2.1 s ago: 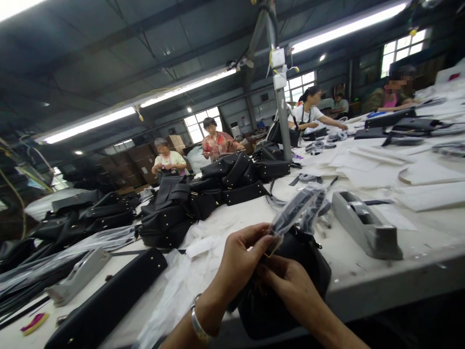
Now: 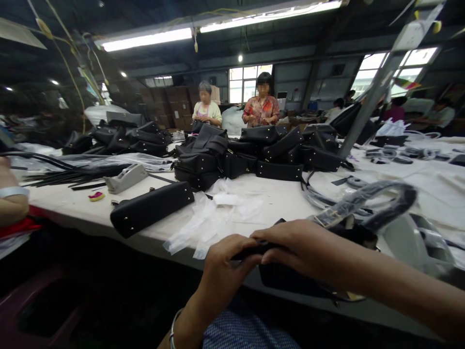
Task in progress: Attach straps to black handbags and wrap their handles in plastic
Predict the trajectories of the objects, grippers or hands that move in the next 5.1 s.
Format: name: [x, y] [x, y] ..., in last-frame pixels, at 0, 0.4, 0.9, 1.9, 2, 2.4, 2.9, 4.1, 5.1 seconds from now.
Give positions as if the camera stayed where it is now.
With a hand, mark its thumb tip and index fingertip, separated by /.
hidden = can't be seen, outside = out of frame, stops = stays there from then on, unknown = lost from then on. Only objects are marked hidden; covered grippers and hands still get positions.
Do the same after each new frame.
black handbag with plastic-wrapped strap: [316, 264] [299, 260] [309, 258] [326, 259] [327, 259] [325, 261] [324, 259] [323, 258] [349, 266]
left hand: [260, 256]/[259, 248] [246, 232]/[246, 233] [262, 250]/[268, 242] [294, 252]/[296, 248] [292, 253]/[295, 247] [292, 253]/[293, 248] [293, 253]/[294, 248] [294, 257]/[291, 255] [330, 244]/[316, 211]
right hand: [267, 254]/[253, 247] [266, 227]/[268, 234] [291, 263]/[289, 256] [301, 252]/[302, 261] [301, 250]/[302, 260] [301, 252]/[297, 254] [300, 254]/[299, 255] [299, 260]/[300, 257] [352, 195]/[338, 192]

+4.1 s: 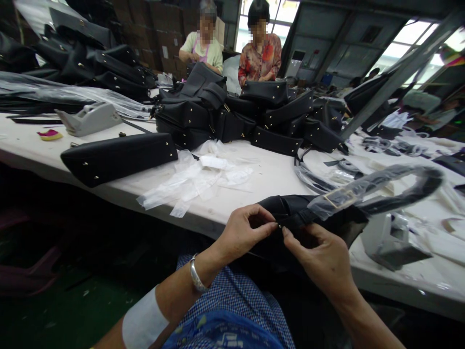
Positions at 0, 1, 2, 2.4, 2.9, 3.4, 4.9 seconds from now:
black handbag with plastic-wrapped strap: [309, 229] [348, 242] [311, 217] [314, 217] [309, 214] [304, 216] [311, 215]
clear plastic sleeve: hidden hidden hidden hidden [240, 175] [246, 186] [222, 259]
left hand: [279, 224]/[276, 223] [331, 217]/[320, 181] [316, 195]/[315, 200] [276, 208]/[281, 197] [239, 178]/[237, 177] [246, 179]/[242, 185] [230, 246]/[224, 249]
right hand: [283, 228]/[283, 225] [391, 161]/[364, 158] [356, 160]/[351, 164] unknown

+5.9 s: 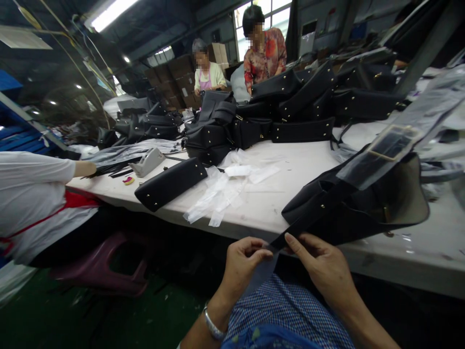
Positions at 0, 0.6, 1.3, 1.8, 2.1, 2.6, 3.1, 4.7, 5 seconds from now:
black handbag with plastic-wrapped strap: [352, 204] [363, 202] [353, 203] [352, 200] [354, 197] [359, 198] [342, 208] [347, 209] [351, 203]
clear plastic sleeve: [262, 272] [294, 234] [295, 226] [304, 223] [304, 225] [295, 243] [300, 227] [302, 227] [305, 228]
left hand: [271, 252]/[270, 248] [310, 201]/[311, 204] [291, 220]/[294, 223] [295, 231]/[304, 223] [296, 239]/[312, 226] [278, 224]/[286, 226] [308, 234]/[302, 232] [306, 233]/[304, 225] [306, 235]/[305, 225]
right hand: [285, 237]/[284, 246] [305, 224]/[299, 231] [306, 217]/[305, 237] [308, 216]/[308, 238] [312, 219]/[303, 237] [310, 218]/[314, 246] [420, 226]/[406, 227] unknown

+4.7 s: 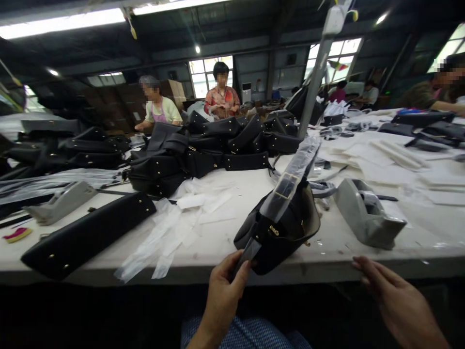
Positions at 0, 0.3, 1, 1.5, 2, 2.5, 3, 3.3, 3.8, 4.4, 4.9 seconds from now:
clear plastic sleeve: [248, 254] [250, 255] [252, 261] stops
left hand: [251, 260]/[251, 251] [251, 263]/[251, 252] [246, 262]/[252, 284] [247, 263]/[251, 289] [247, 267]/[250, 277] [246, 262]/[251, 286] [245, 265]/[251, 289] [248, 268]/[255, 282] [253, 261]/[255, 258] [254, 270]/[250, 252] [250, 270]/[247, 253]

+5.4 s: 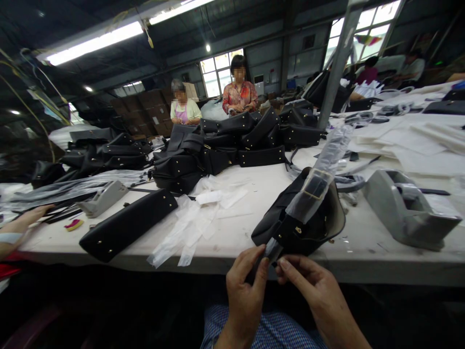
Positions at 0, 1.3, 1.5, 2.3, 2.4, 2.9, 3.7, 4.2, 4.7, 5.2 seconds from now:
clear plastic sleeve: [271, 252] [268, 254] [269, 254] [266, 256] [267, 257] [268, 258] [267, 256] [269, 258] [273, 261] [281, 270]
left hand: [264, 261]/[267, 248] [263, 267]/[271, 260] [266, 271]/[275, 261] [266, 260]/[263, 263] [267, 260]/[264, 263] [268, 259]/[266, 263] [264, 259]/[263, 267] [267, 258]/[266, 257] [271, 264]/[267, 252] [272, 276]/[278, 275]
right hand: [280, 262]/[276, 262] [268, 256]/[264, 256] [270, 258]/[264, 258] [274, 265]/[269, 257] [274, 266]/[269, 258] [275, 270]/[272, 270] [277, 271]/[274, 275] [278, 277]/[276, 282] [278, 283]/[277, 288] [278, 274]/[279, 286]

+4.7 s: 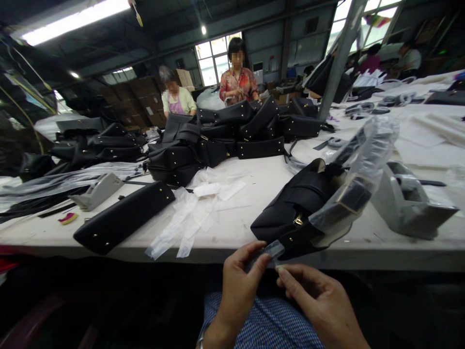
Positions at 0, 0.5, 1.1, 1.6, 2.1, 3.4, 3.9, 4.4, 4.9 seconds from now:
black handbag with plastic-wrapped strap: [302, 208] [305, 213] [299, 211] [300, 209] [294, 209] [281, 204] [286, 199] hidden hidden
clear plastic sleeve: [272, 252] [280, 260] [271, 253] [273, 254] [268, 255] hidden hidden hidden hidden
clear plastic sleeve: hidden hidden hidden hidden hidden hidden hidden [235, 186] [226, 192]
left hand: [270, 254]/[266, 243] [271, 266]/[277, 265] [267, 257]/[263, 249] [269, 261]/[265, 256] [268, 257]/[272, 269] [269, 240]/[273, 241] [243, 201]/[247, 203] [235, 181]/[233, 179] [230, 181]/[231, 187]
right hand: [278, 273]/[276, 277] [277, 265]/[278, 276] [287, 269]/[285, 276] [272, 247]/[262, 248] [361, 194]/[343, 192] [304, 186]/[305, 190] [266, 233]/[261, 244] unknown

